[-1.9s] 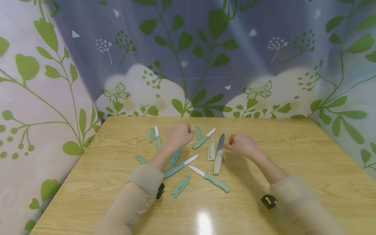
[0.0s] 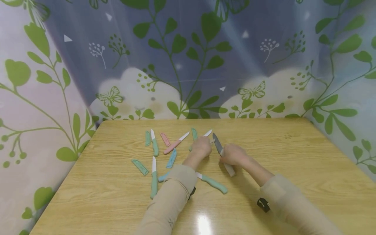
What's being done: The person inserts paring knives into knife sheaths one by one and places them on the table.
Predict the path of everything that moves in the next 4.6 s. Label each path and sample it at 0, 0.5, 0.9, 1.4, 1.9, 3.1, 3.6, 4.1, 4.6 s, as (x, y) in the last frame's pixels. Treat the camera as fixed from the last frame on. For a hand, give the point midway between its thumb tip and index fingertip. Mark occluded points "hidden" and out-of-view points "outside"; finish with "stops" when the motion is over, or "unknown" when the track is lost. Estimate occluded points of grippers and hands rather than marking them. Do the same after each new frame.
cream-handled knife with steel blade: (223, 155) (226, 155) (226, 151) (219, 152) (211, 158) (211, 156) (211, 155) (209, 154) (209, 153)
cream knife sheath: hidden (206, 136) (193, 121) (182, 119) (180, 119) (181, 119) (182, 119) (189, 119) (190, 120)
left hand: (207, 145) (204, 140) (194, 125) (184, 119) (182, 118) (183, 118) (185, 119) (191, 118) (192, 120)
right hand: (222, 158) (225, 159) (225, 153) (218, 155) (211, 160) (211, 159) (211, 158) (209, 157) (208, 156)

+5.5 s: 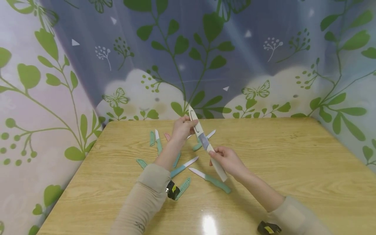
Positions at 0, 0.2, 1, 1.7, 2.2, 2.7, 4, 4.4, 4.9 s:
cream-handled knife with steel blade: (210, 150) (210, 149) (209, 148) (212, 148) (212, 148) (213, 148) (221, 148) (235, 148) (268, 143)
cream knife sheath: (196, 121) (195, 122) (196, 123) (200, 125) (201, 126) (203, 128) (207, 134) (223, 133) (261, 128)
left hand: (197, 121) (197, 122) (198, 123) (202, 125) (203, 126) (205, 127) (202, 130) (176, 125) (153, 135)
right hand: (208, 152) (208, 152) (207, 150) (209, 149) (209, 149) (210, 149) (219, 149) (233, 148) (264, 147)

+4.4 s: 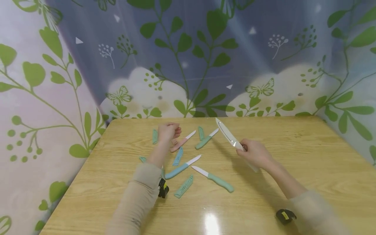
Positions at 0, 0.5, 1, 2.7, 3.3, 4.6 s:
cream-handled knife with steel blade: (239, 147) (272, 141) (279, 145) (281, 150) (280, 154) (280, 154)
cream knife sheath: (226, 132) (265, 127) (272, 133) (273, 139) hidden (273, 140)
mint green knife sheath: (155, 136) (155, 136) (155, 136) hidden (149, 131) (146, 131)
left hand: (179, 124) (156, 133) (157, 134) (156, 137) (150, 136) (144, 136)
right hand: (236, 147) (268, 146) (274, 149) (278, 151) (259, 137) (170, 137)

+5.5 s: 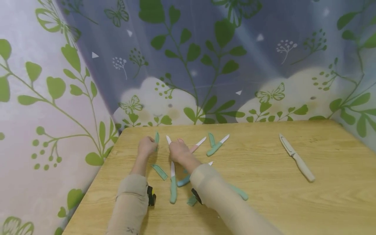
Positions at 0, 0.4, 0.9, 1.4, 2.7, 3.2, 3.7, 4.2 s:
mint green paring knife: (170, 143) (169, 145) (171, 144) (176, 132) (194, 154) stops
mint green knife sheath: (156, 140) (156, 140) (157, 139) (158, 138) (172, 127) (173, 126) (177, 128) (180, 129)
left hand: (157, 144) (156, 145) (156, 143) (157, 141) (176, 128) (178, 128) (181, 128) (183, 130)
right hand: (173, 152) (174, 153) (177, 149) (180, 139) (196, 158) stops

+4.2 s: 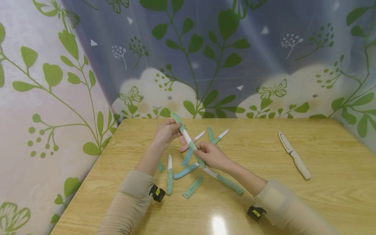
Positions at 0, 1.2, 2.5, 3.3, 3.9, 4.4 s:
mint green paring knife: (193, 146) (194, 144) (195, 143) (197, 143) (201, 145) (212, 142)
mint green knife sheath: (179, 123) (184, 123) (187, 125) (189, 126) (192, 130) (202, 131)
left hand: (182, 124) (186, 124) (190, 126) (191, 128) (195, 132) (193, 134)
right hand: (194, 151) (194, 149) (196, 148) (197, 147) (200, 147) (214, 148)

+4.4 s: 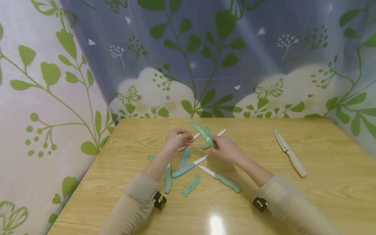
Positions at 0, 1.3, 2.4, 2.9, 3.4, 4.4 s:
mint green paring knife: (210, 141) (259, 136) (265, 141) hidden hidden (264, 140)
mint green knife sheath: (200, 130) (255, 126) (261, 132) hidden hidden (260, 132)
mint green patterned knife sheath: (150, 159) (150, 159) (155, 166) (148, 167) stops
left hand: (191, 133) (156, 152) (156, 158) (153, 158) stops
right hand: (212, 147) (256, 140) (262, 143) unknown

